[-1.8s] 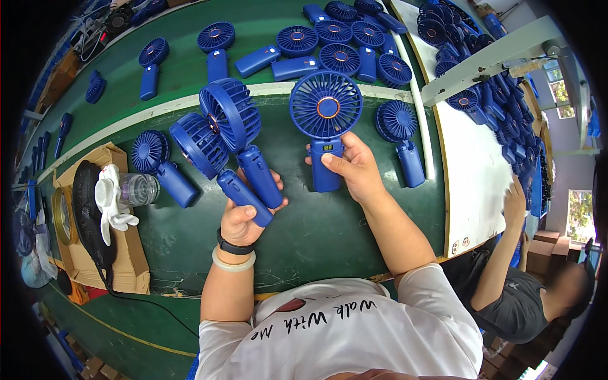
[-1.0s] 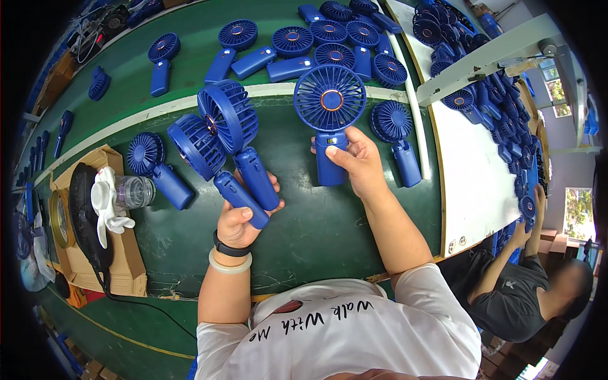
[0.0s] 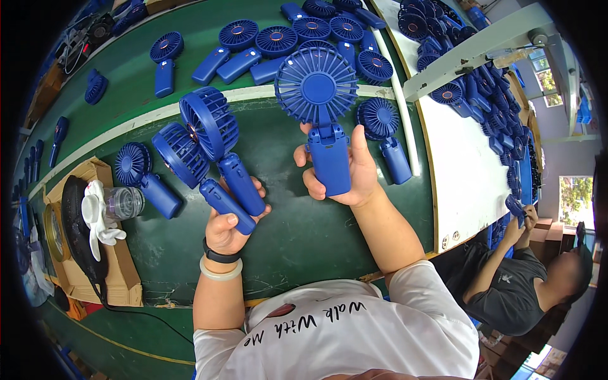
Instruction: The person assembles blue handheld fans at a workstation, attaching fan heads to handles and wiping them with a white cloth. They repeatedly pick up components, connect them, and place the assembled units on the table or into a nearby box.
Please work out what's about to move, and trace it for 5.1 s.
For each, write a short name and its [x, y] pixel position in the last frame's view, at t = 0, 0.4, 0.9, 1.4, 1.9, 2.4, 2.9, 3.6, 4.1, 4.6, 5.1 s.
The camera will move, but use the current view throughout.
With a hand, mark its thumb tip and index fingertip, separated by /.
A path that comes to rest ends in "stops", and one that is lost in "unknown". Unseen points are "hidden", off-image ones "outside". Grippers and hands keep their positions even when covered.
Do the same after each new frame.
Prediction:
blue handheld fan: [321, 114] [313, 114] [314, 116] [192, 167] [169, 175] [165, 187] [165, 187] [194, 177] [170, 258] [42, 253] [64, 222]
blue handheld fan: [144, 178] [144, 178] [144, 178] [144, 178] [144, 178] [144, 178] [144, 178] [149, 171] [86, 208] [51, 268] [60, 246]
pair of blue handheld fans: [210, 158] [210, 159] [212, 160] [282, 183] [272, 190] [239, 174] [450, 169] [465, 143] [464, 141] [471, 150] [472, 154]
left hand: [233, 219]/[239, 171] [233, 220]/[239, 167] [236, 216]/[239, 170] [303, 229]/[310, 203] [310, 225]/[319, 204] [287, 222]/[283, 176] [351, 207]/[352, 173] [200, 215]/[178, 200] [165, 278]/[125, 274] [63, 253]/[55, 267] [69, 240]/[69, 250]
right hand: [363, 123]/[303, 123] [352, 120]/[299, 120] [357, 117]/[300, 133] [198, 192]/[204, 175] [170, 209]/[182, 188] [352, 153]/[367, 109] [451, 191]/[432, 172] [459, 159]/[473, 148] [459, 159]/[476, 148] [458, 163]/[477, 148] [448, 158]/[464, 138]

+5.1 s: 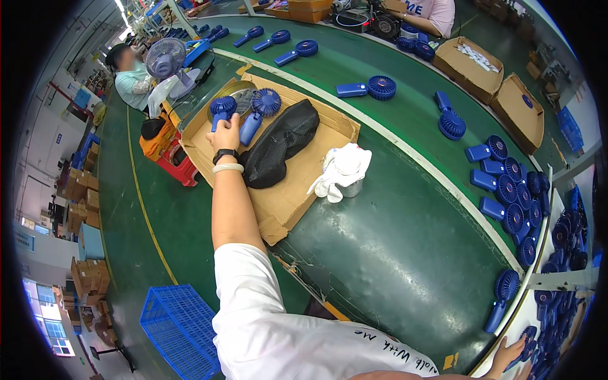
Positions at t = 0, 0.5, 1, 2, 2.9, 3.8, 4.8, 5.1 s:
blue handheld fan: [222, 112] [220, 100] [214, 108] [189, 109] [218, 101] [230, 97] [250, 104] [250, 104]
pair of blue handheld fans: [524, 345] [526, 340] [520, 346] [531, 330] [531, 330] hidden hidden hidden
blue handheld fan: [503, 297] [503, 297] [503, 297] [503, 297] [481, 312] stops
blue handheld fan: hidden hidden hidden hidden hidden hidden [481, 213] [446, 184]
left hand: [240, 121]/[228, 125] [221, 112]/[213, 115] [224, 114]/[219, 110] [198, 110]/[191, 110] [227, 114]/[214, 105] [224, 113]/[220, 102] [463, 238]/[472, 217] [432, 210]/[429, 191]
right hand: [509, 340]/[527, 333] [507, 340]/[525, 332] [513, 316]/[529, 306] [438, 297]/[438, 274] [467, 294]/[468, 255] [513, 252]/[528, 222] [522, 234]/[533, 215] [540, 214]/[550, 208]

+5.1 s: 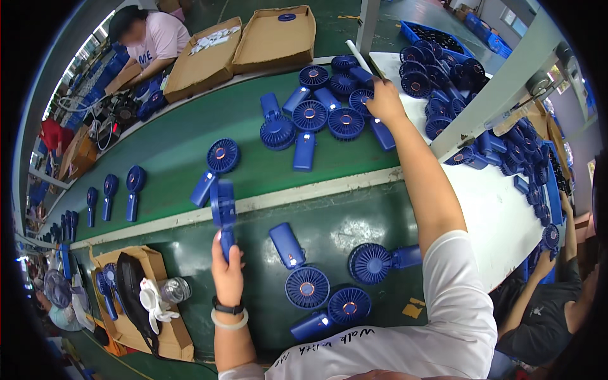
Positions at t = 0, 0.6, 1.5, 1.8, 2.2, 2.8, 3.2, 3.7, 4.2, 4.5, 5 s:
blue handheld fan: [299, 270] [299, 270] [299, 270] [299, 270] [299, 270] [299, 270] [299, 270] [298, 292] [289, 288] stops
blue handheld fan: [224, 217] [223, 249] stops
blue handheld fan: [308, 131] [308, 131] [334, 223] [335, 239] [335, 239] [335, 239] [332, 236] [267, 242] [285, 247] stops
blue handheld fan: [351, 69] [325, 63] [294, 84] [347, 147] [386, 229] [400, 266] stops
blue handheld fan: [217, 169] [217, 169] [217, 169] [217, 169] [250, 152] [185, 241] [187, 249] stops
blue handheld fan: [346, 122] [346, 122] [346, 122] [346, 122] [346, 122] [363, 147] [390, 199] [350, 214] stops
blue handheld fan: hidden hidden [329, 119] [329, 119] [329, 119] [329, 119] [329, 119] [329, 119] [329, 119] [366, 103] [296, 106]
long white tube: [375, 76] [375, 76] [375, 76] [375, 76] [375, 76] [375, 76] [375, 76] [375, 76] [375, 76] [386, 90] [330, 111]
left hand: [235, 247]/[223, 233] [304, 233]/[296, 192] [332, 270]/[337, 245] [297, 219]/[289, 199] [245, 172]/[235, 162] [204, 253]/[180, 241] [339, 258]/[350, 228] [324, 242]/[321, 201] [353, 141]/[343, 109] [348, 133]/[360, 116] [284, 140]/[288, 122]
right hand: [369, 97]/[375, 79] [332, 86]/[345, 76] [304, 96]/[306, 105] [364, 175]/[364, 151] [401, 265]/[397, 229] [347, 161]/[345, 141] [377, 195]/[387, 173] [336, 210]/[322, 195] [380, 124]/[366, 104] [376, 122]/[383, 99] [326, 133]/[316, 110]

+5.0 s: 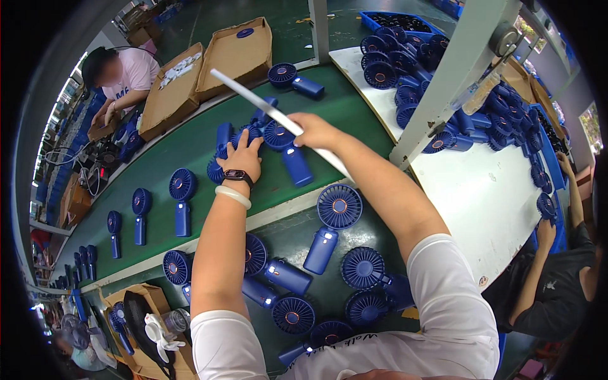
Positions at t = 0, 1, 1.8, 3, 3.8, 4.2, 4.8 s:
blue handheld fan: [253, 128] [242, 172] [209, 324] [151, 369] [157, 354] [155, 354] [178, 353]
blue handheld fan: [293, 80] [288, 94] [274, 342] [236, 352] [249, 333] [248, 338] [234, 371]
long white tube: [290, 125] [340, 162] stops
left hand: [257, 160]/[258, 141] [238, 201]/[264, 186] [255, 305]/[253, 279] [163, 369]/[157, 363] [172, 357]/[161, 353] [169, 359]/[158, 354] outside/[191, 348]
right hand: [297, 145]/[283, 123] [295, 98]/[299, 101] [368, 253]/[318, 264] [325, 278]/[279, 273] [334, 276]/[295, 263] [334, 280]/[294, 267] [304, 345]/[275, 329]

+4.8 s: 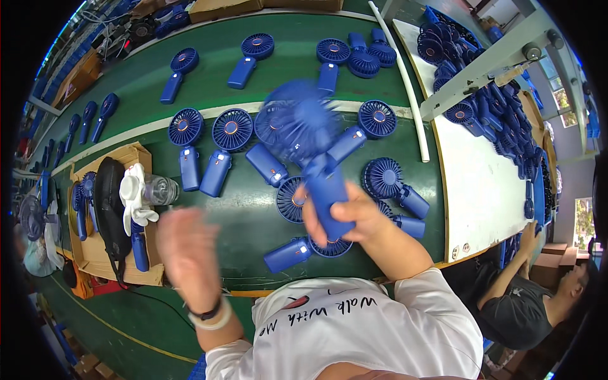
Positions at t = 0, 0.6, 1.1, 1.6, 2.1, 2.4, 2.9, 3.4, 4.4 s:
blue handheld fan: [285, 137] [285, 137] [285, 137] [285, 137] [285, 137] [285, 137] [285, 137] [285, 137] [306, 131]
blue handheld fan: [310, 152] [248, 173] [257, 168] [262, 171] [257, 170] [256, 172] [228, 179] [230, 187] [214, 185]
blue handheld fan: [331, 63] [331, 63] [347, 62] [317, 142] [325, 140] [322, 141] [308, 156] [314, 151] [236, 164]
left hand: [184, 261]/[171, 210] [269, 194]/[264, 169] [277, 192]/[267, 164] [282, 195]/[275, 170] [278, 192]/[271, 168] [277, 193]/[270, 171] [280, 216]/[271, 192] [282, 230]/[278, 176] [251, 231]/[248, 165]
right hand: [340, 205]/[297, 193] [342, 93]/[343, 90] [347, 81]/[363, 65] [359, 173]/[314, 148] [355, 157]/[313, 146] [348, 161]/[314, 154] [309, 185]/[311, 153] [311, 181]/[313, 152] [357, 167]/[313, 164]

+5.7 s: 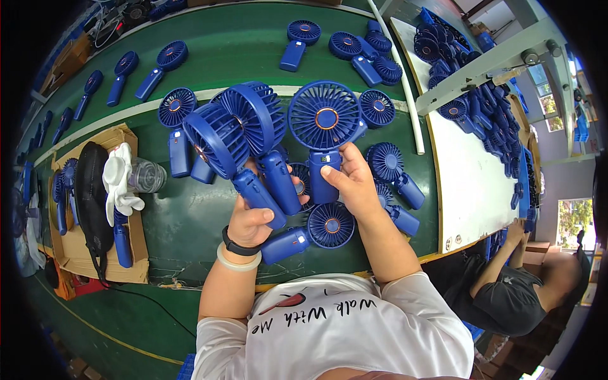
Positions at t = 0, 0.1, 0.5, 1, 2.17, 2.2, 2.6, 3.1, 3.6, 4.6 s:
blue handheld fan: [312, 233] [312, 233] [312, 233] [312, 233] [312, 233] [312, 233] [312, 233] [312, 233] [300, 176] [318, 144]
blue handheld fan: [296, 180] [296, 180] [296, 180] [296, 180] [296, 180] [296, 180] [308, 165] [292, 141] [215, 153] [238, 146]
blue handheld fan: [325, 138] [326, 138] [329, 135] [340, 143] [454, 197] [460, 197] hidden hidden hidden hidden
blue handheld fan: [234, 166] [237, 167] [247, 171] [248, 178] [469, 216] [475, 212] [489, 165] [489, 165] [489, 165] hidden
blue handheld fan: [265, 144] [268, 144] [277, 148] [279, 157] [458, 203] [464, 200] [476, 136] [476, 136] [476, 136] hidden
left hand: [274, 213]/[267, 150] [275, 215]/[271, 153] [291, 219]/[283, 153] [288, 230]/[283, 152] [321, 201]/[354, 161] [292, 167]/[328, 140] [267, 155]/[285, 136] [258, 173]/[292, 164] [243, 173]/[224, 153] [284, 190]/[260, 157]
right hand: [323, 169]/[323, 143] [323, 168]/[325, 140] [323, 164]/[325, 138] [333, 171]/[333, 143] [470, 216]/[446, 193] [479, 211]/[458, 192] [485, 161]/[477, 161] [364, 244]/[361, 222] [320, 184]/[310, 158] [350, 158]/[310, 162]

